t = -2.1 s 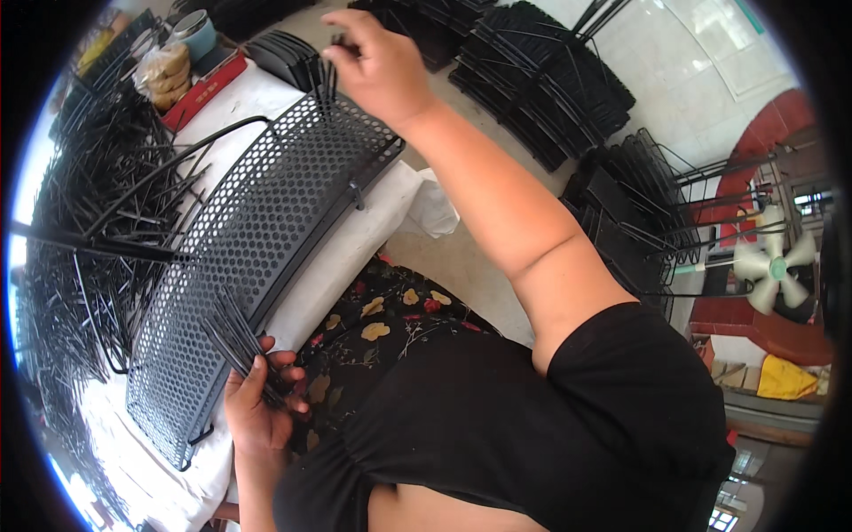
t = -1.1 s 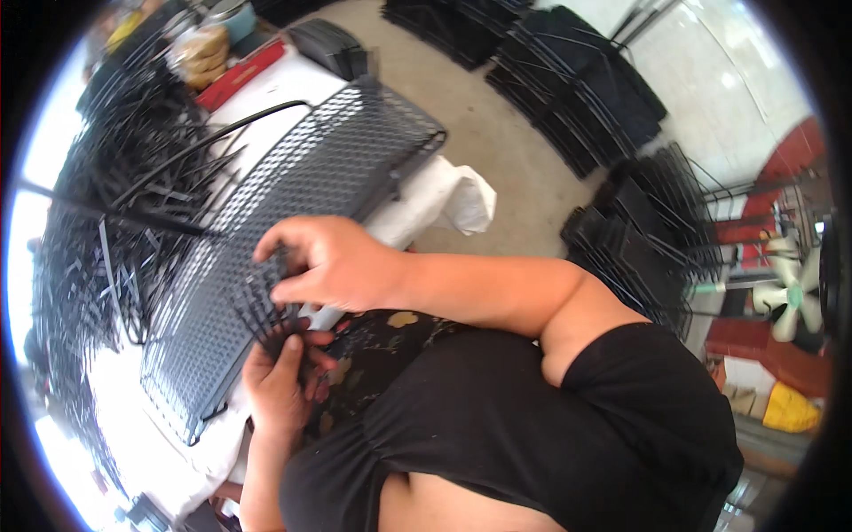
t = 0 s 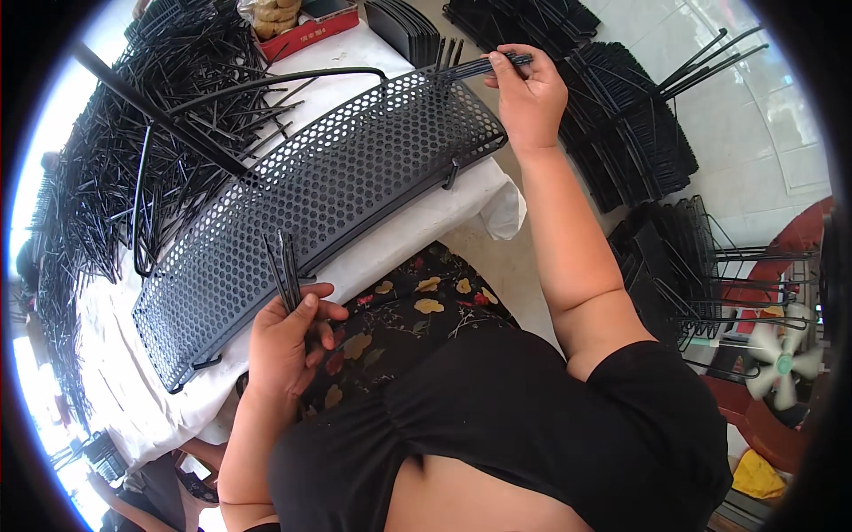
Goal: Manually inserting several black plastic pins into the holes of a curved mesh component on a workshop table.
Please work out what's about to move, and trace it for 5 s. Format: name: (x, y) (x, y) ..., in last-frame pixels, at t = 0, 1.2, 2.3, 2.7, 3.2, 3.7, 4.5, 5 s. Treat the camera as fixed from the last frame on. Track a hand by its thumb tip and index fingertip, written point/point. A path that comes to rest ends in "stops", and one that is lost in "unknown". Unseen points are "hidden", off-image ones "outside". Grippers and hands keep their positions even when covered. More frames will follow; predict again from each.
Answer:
bundle of black plastic pins: (286, 275) (321, 261) (306, 265) (303, 264) (315, 263) (332, 262) (451, 49) (435, 51)
few black plastic pins: hidden (331, 245) (492, 61) (469, 63) hidden hidden hidden hidden
left hand: (311, 296)/(326, 289) (336, 282)/(362, 271) (307, 286)/(326, 292) (312, 290)/(330, 295) (316, 291)/(337, 295) (334, 295)/(359, 298) (355, 323)/(342, 300) (353, 325)/(342, 302)
right hand: (496, 52)/(501, 50) (326, 231)/(320, 218) (520, 42)/(521, 37) (472, 43)/(479, 26) (464, 27)/(465, 19) (335, 242)/(316, 202) (456, 34)/(458, 27) (431, 20)/(432, 12)

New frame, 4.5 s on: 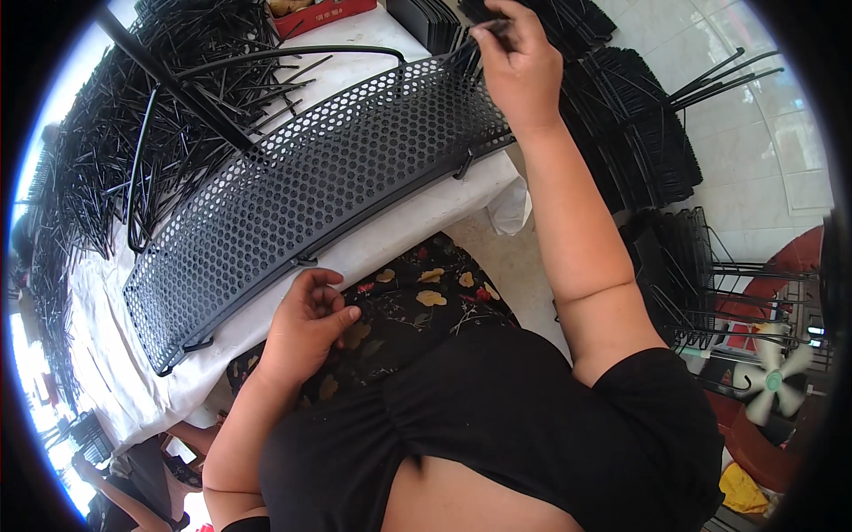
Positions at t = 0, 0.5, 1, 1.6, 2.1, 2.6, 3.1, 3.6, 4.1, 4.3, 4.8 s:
large bundle of black plastic pins: hidden hidden hidden hidden hidden hidden (157, 93) (150, 78) hidden hidden hidden
left hand: (356, 311)/(344, 287) (354, 313)/(344, 288) (296, 377)/(301, 326) (162, 136)/(188, 63) (168, 131)/(176, 85) (179, 110)/(193, 82) (152, 106)/(166, 81) (139, 87)/(137, 67) unknown
right hand: (484, 25)/(486, 18) (459, 7)/(461, 0) (409, 81)/(413, 62) (391, 130)/(397, 76) (398, 129)/(405, 85) (418, 113)/(422, 73) (416, 113)/(420, 76) (411, 113)/(419, 94) (420, 109)/(433, 59) (422, 111)/(436, 58) (427, 106)/(440, 53)

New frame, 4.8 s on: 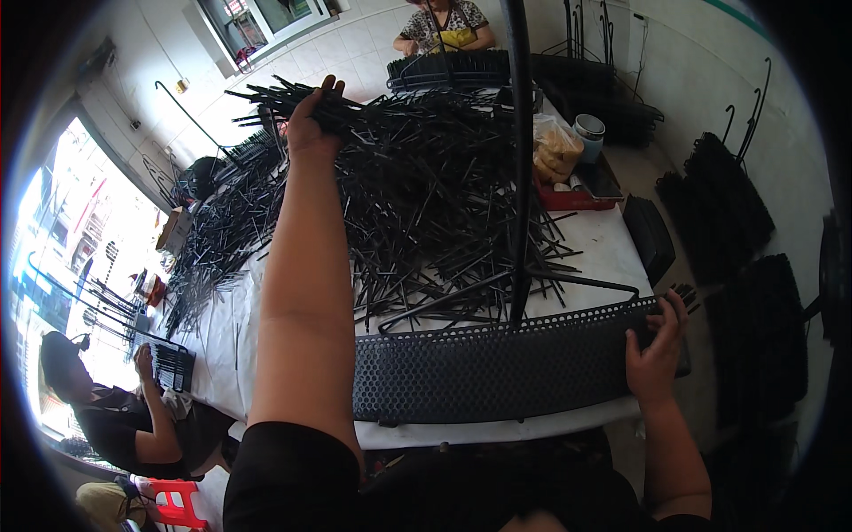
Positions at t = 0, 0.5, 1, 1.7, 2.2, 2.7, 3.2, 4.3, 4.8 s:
large bundle of black plastic pins: (304, 109) (299, 163) (414, 421) (487, 438) (471, 433) (405, 453) (434, 445) (489, 475) (486, 478)
left hand: (315, 90)/(326, 81) (305, 144)/(313, 141) (403, 379)/(419, 363) (503, 466)/(510, 438) (494, 458)/(490, 440) (427, 474)/(434, 435) (455, 460)/(453, 438) (499, 506)/(520, 474) (497, 498)/(519, 470)
right hand: (636, 333)/(660, 299) (635, 336)/(643, 319) (474, 485)/(443, 415) (541, 456)/(531, 466) (496, 489)/(500, 452) (509, 445)/(505, 437) (494, 477)/(491, 459) (468, 461)/(480, 391) (470, 451)/(465, 395)

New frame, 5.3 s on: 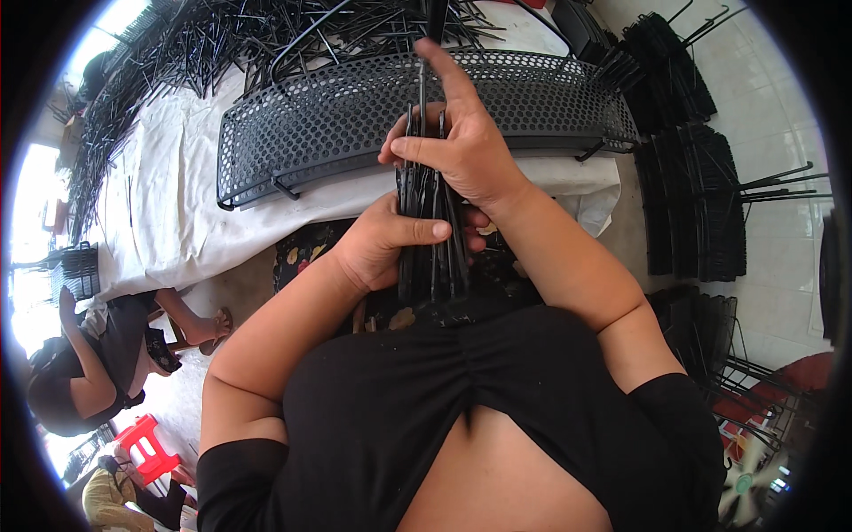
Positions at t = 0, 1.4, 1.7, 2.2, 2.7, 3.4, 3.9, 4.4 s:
large bundle of black plastic pins: (427, 206) hidden hidden (451, 241) (485, 169) (450, 164) (455, 172) (432, 168)
small bundle of black plastic pins: hidden (283, 87) (277, 92) (267, 109) stops
left hand: (448, 230)/(470, 206) (266, 117)/(258, 113) (245, 116)/(242, 110) (456, 290)/(459, 264) (489, 212)/(490, 207) (471, 198)/(482, 193) (469, 204)/(489, 195) (463, 209)/(469, 208)
right hand: (399, 145)/(417, 62) (519, 103)/(536, 80) (544, 108)/(559, 86) (431, 204)/(440, 194) (550, 107)/(563, 87) (486, 166)/(478, 166) (483, 163)/(478, 161) (493, 157)/(486, 155)

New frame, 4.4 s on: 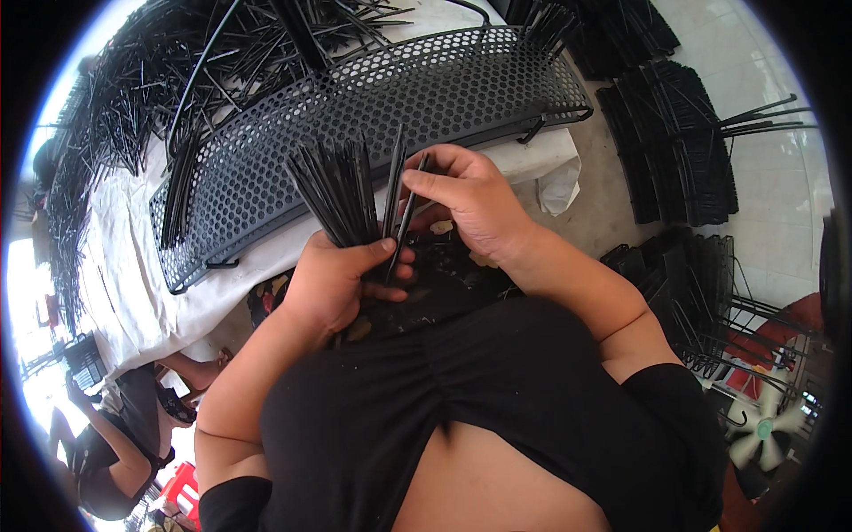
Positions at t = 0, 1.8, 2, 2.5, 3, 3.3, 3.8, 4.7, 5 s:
large bundle of black plastic pins: (346, 206) (346, 172) (345, 176) (319, 193) (327, 191) (324, 188) (354, 181) (339, 184) (357, 180)
few black plastic pins: hidden (414, 163) (416, 166) (600, 48) (588, 43) (569, 37) hidden hidden hidden
left hand: (390, 241)/(401, 233) (392, 211)/(395, 212) (392, 216)/(398, 215) (341, 221)/(356, 214) (335, 222)/(365, 205) (344, 211)/(360, 204) (393, 215)/(399, 210) (365, 207)/(371, 203) (399, 213)/(403, 210)
right hand: (408, 177)/(403, 173) (416, 151)/(410, 82) (419, 145)/(409, 97) (631, 44)/(635, 32) (618, 25)/(623, 12) (584, 12)/outside (441, 136)/(446, 66) (585, 24)/(587, 3) (420, 134)/(413, 112)

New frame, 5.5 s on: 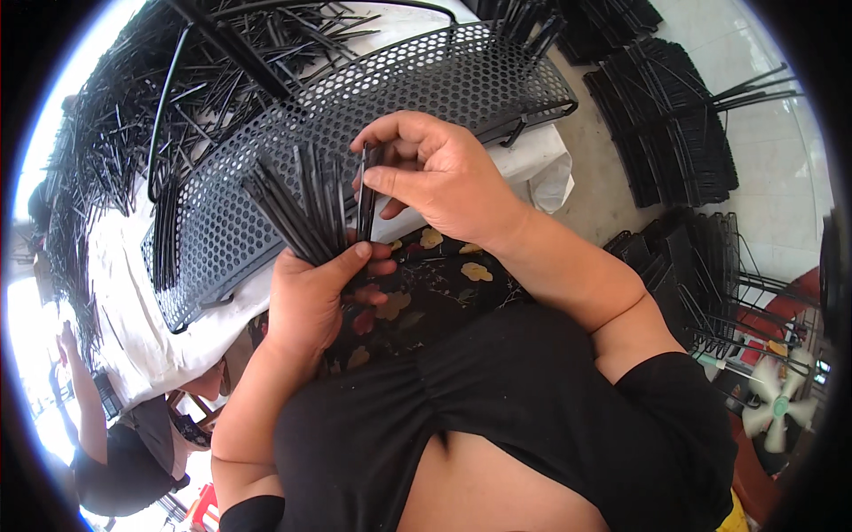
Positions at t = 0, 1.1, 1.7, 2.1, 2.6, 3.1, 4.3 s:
large bundle of black plastic pins: (309, 215) (293, 228) (286, 230) (336, 219) (339, 227) (333, 225) (316, 222)
few black plastic pins: (367, 194) (532, 21) (497, 17) hidden hidden hidden hidden
left hand: (361, 245)/(358, 234) (311, 249)/(333, 235) (313, 252)/(326, 245) (372, 245)/(380, 243) (373, 247)/(383, 239) (366, 245)/(377, 246) (346, 247)/(354, 249)
right hand: (371, 166)/(361, 147) (551, 11)/outside outside (378, 191)/(379, 186) (371, 193)/(358, 162) (382, 186)/(374, 175) outside

